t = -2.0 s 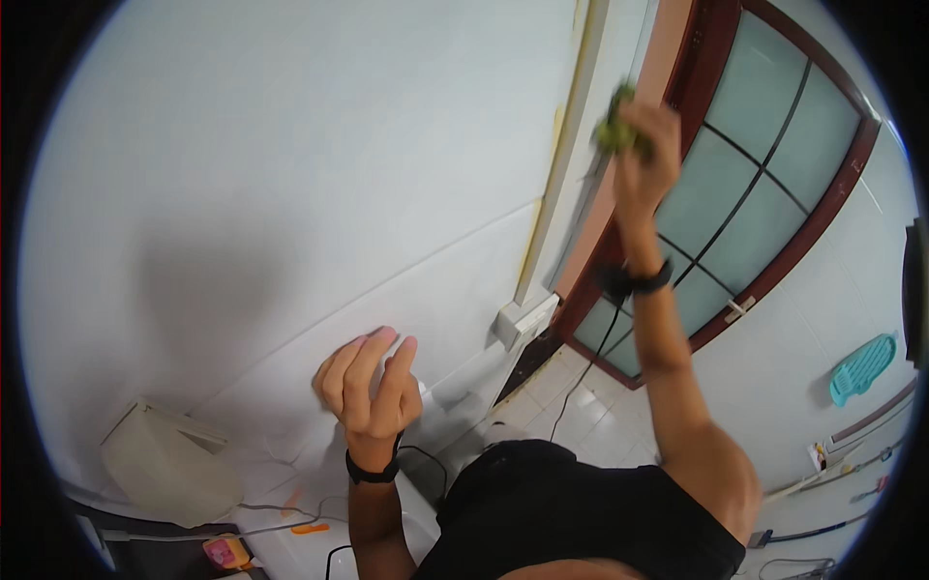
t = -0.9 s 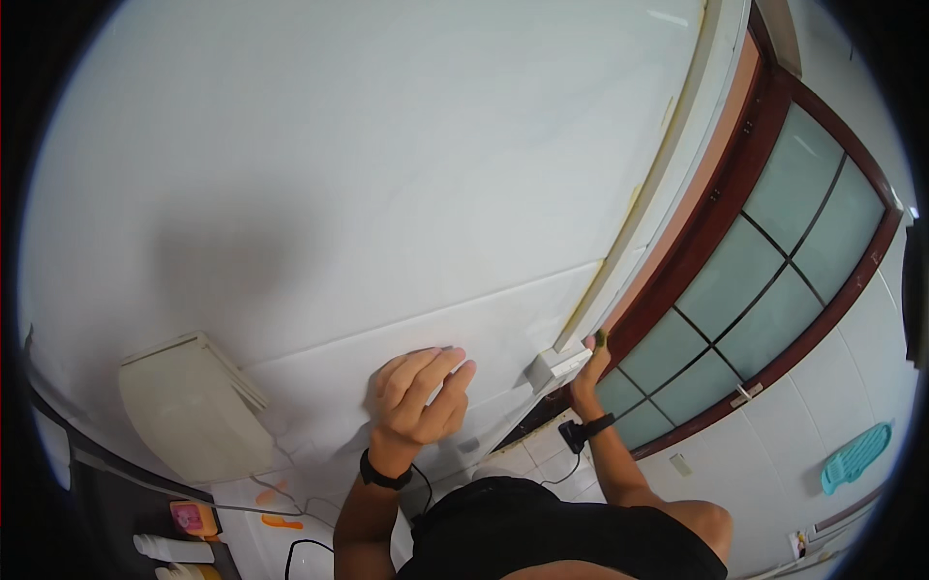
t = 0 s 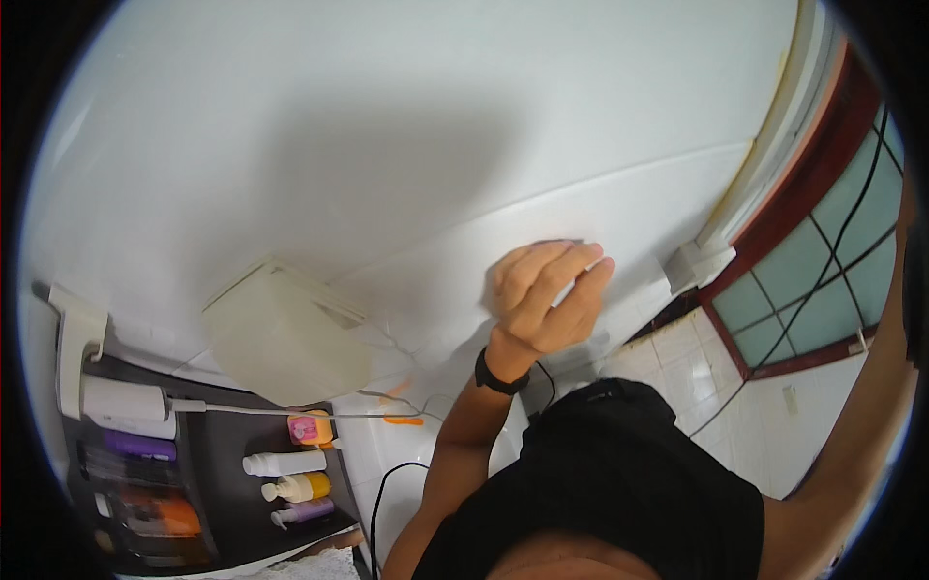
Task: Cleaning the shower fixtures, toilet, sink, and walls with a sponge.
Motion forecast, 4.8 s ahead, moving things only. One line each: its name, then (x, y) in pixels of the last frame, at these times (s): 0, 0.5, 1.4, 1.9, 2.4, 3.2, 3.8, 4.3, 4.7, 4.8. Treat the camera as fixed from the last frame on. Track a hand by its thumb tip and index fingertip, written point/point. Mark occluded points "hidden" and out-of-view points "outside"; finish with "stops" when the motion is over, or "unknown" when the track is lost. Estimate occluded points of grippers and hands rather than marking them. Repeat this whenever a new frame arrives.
green cleaning cloth: (817, 94) (810, 118) hidden hidden hidden (628, 342) (598, 343) (708, 271) (725, 233) (719, 241)
left hand: (573, 270)/(609, 262) (561, 263)/(597, 255) (546, 257)/(584, 245) (558, 252)/(594, 244) (568, 258)/(591, 249) (596, 360)/(590, 338) (602, 357)/(593, 337) (557, 320)/(567, 310) (529, 315)/(541, 306) (529, 315)/(541, 305)

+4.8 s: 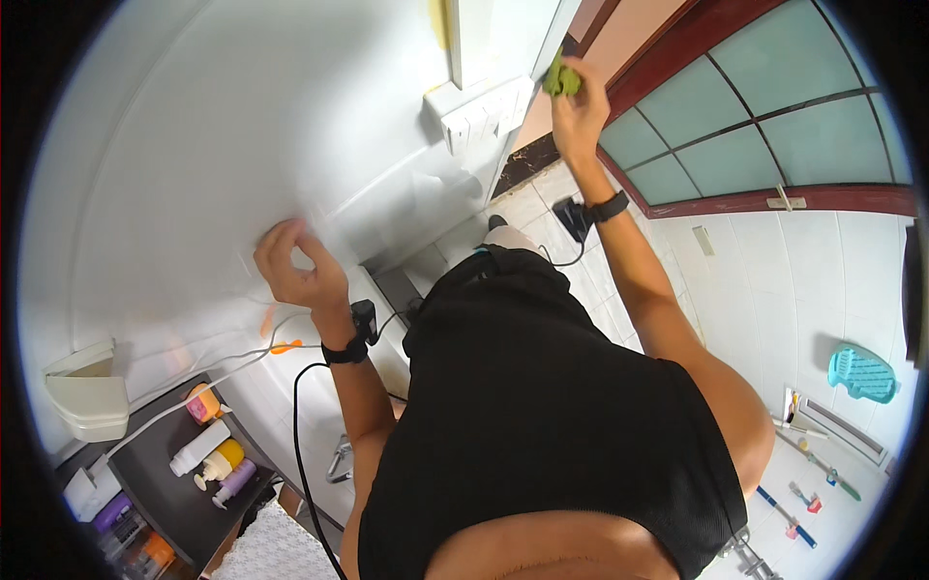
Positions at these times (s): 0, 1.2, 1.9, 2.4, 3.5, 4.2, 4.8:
green cleaning cloth: (562, 78) (510, 153) (502, 170) (496, 172) (401, 219) (341, 277) (298, 274)
left hand: (297, 233)/(301, 220) (297, 233)/(305, 219) (298, 232)/(304, 220) (301, 233)/(305, 222) (397, 221)/(412, 224) (349, 270)/(347, 270) (289, 273)/(302, 266)
right hand: (560, 90)/(566, 64) (517, 152)/(521, 142) (507, 167)/(513, 161) (497, 170)/(500, 162) (409, 209)/(411, 220) (463, 161)/(458, 180) (470, 164)/(468, 185)

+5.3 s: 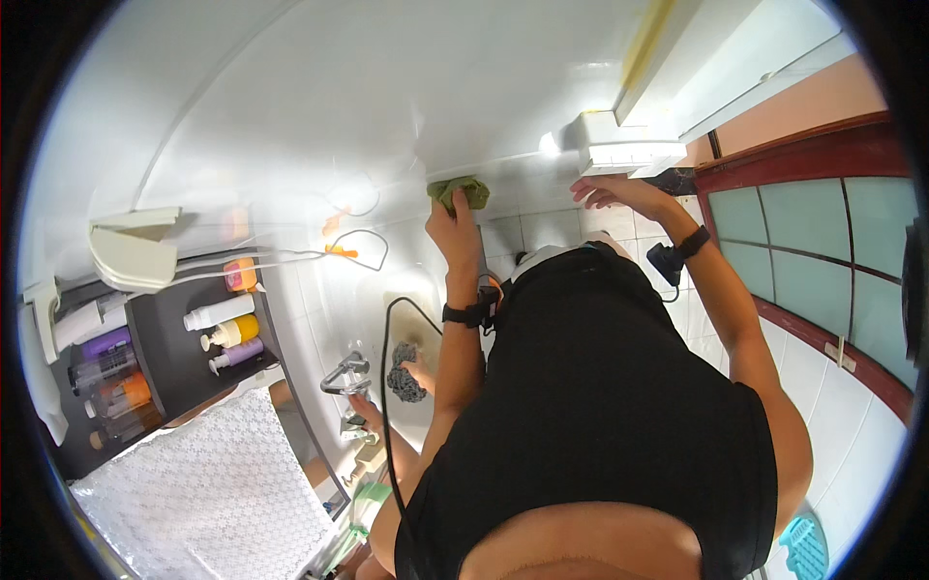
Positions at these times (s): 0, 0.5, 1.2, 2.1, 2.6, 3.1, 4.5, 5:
green cleaning cloth: (457, 193) (501, 170) (141, 177) (421, 133) (251, 218) (261, 204) (222, 169) (364, 144)
left hand: (452, 185)/(451, 186) (492, 168)/(475, 182) (169, 136)/(120, 190) (402, 153)/(379, 123) (279, 204)/(255, 197) (286, 185)/(262, 176) (271, 156)/(235, 127) (386, 138)/(363, 104)
right hand: (589, 175)/(576, 191) (708, 145)/(690, 159) (802, 53)/(802, 21) (814, 86)/(807, 53) (827, 87)/(825, 56) unknown

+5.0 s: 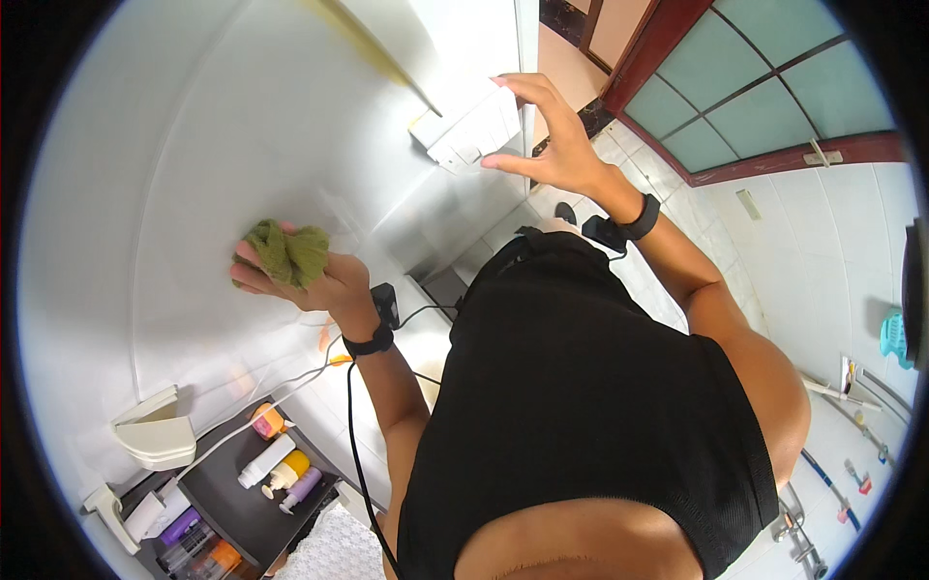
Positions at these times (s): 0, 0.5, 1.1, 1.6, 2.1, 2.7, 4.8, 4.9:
green cleaning cloth: (287, 252) (294, 262) (318, 132) (343, 106) (191, 242) (183, 336) (420, 326) (435, 331)
left hand: (302, 238)/(266, 222) (297, 254)/(274, 237) (277, 180)/(225, 151) (334, 120)/(329, 75) (205, 255)/(170, 240) (194, 330)/(157, 323) (415, 318)/(404, 324) (430, 329)/(423, 336)
right hand: (490, 166)/(499, 80) (536, 105)/(546, 38) outside outside outside outside outside outside

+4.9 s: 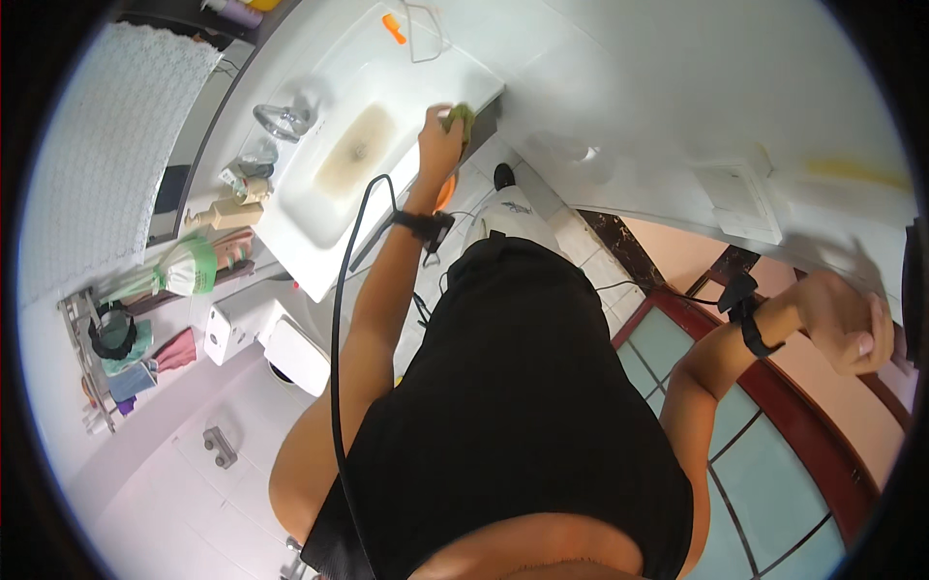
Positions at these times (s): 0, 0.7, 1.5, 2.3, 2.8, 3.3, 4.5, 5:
green cleaning cloth: (460, 122) (509, 177) (552, 227) (553, 234) (548, 231) (531, 202) (372, 143) (413, 136)
left hand: (463, 116)/(451, 110) (455, 150)/(458, 146) (353, 149)/(356, 150) (352, 149)/(353, 147) (353, 150)/(354, 148) (350, 166)/(353, 167) (313, 147)/(322, 137) (356, 126)/(362, 121)
right hand: (864, 348)/(869, 312) (515, 180)/(516, 170) (546, 225)/(553, 223) (547, 234)/(553, 231) (541, 229)/(550, 227) (525, 205)/(532, 202) (376, 147)/(388, 139) (415, 137)/(425, 135)

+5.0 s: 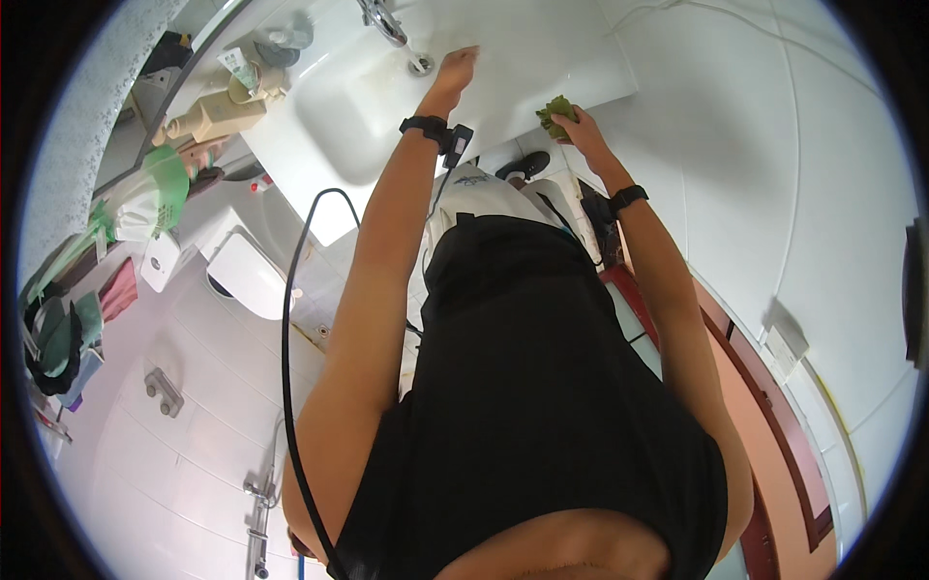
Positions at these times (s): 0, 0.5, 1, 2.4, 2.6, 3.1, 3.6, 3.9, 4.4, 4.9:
green cleaning cloth: (557, 117) (434, 104) (309, 149) (314, 151) (314, 151) (314, 151) (314, 151) (314, 151) (314, 151) (353, 117)
left hand: (473, 56)/(473, 47) (416, 84)/(429, 83) (313, 142)/(300, 138) (385, 54)/(400, 42) (354, 103)/(363, 94) (399, 34)/(419, 24) (396, 56)/(408, 58) (404, 75)/(401, 62) (385, 79)/(380, 64) (357, 109)/(350, 106)
right hand: (551, 114)/(552, 110) (453, 86)/(448, 88) (435, 46)/(416, 59) (414, 50)/(399, 51) (385, 85)/(374, 94) (398, 55)/(397, 53) (395, 66)/(400, 38) (363, 85)/(371, 81) (414, 63)/(415, 60) (457, 81)/(459, 83)

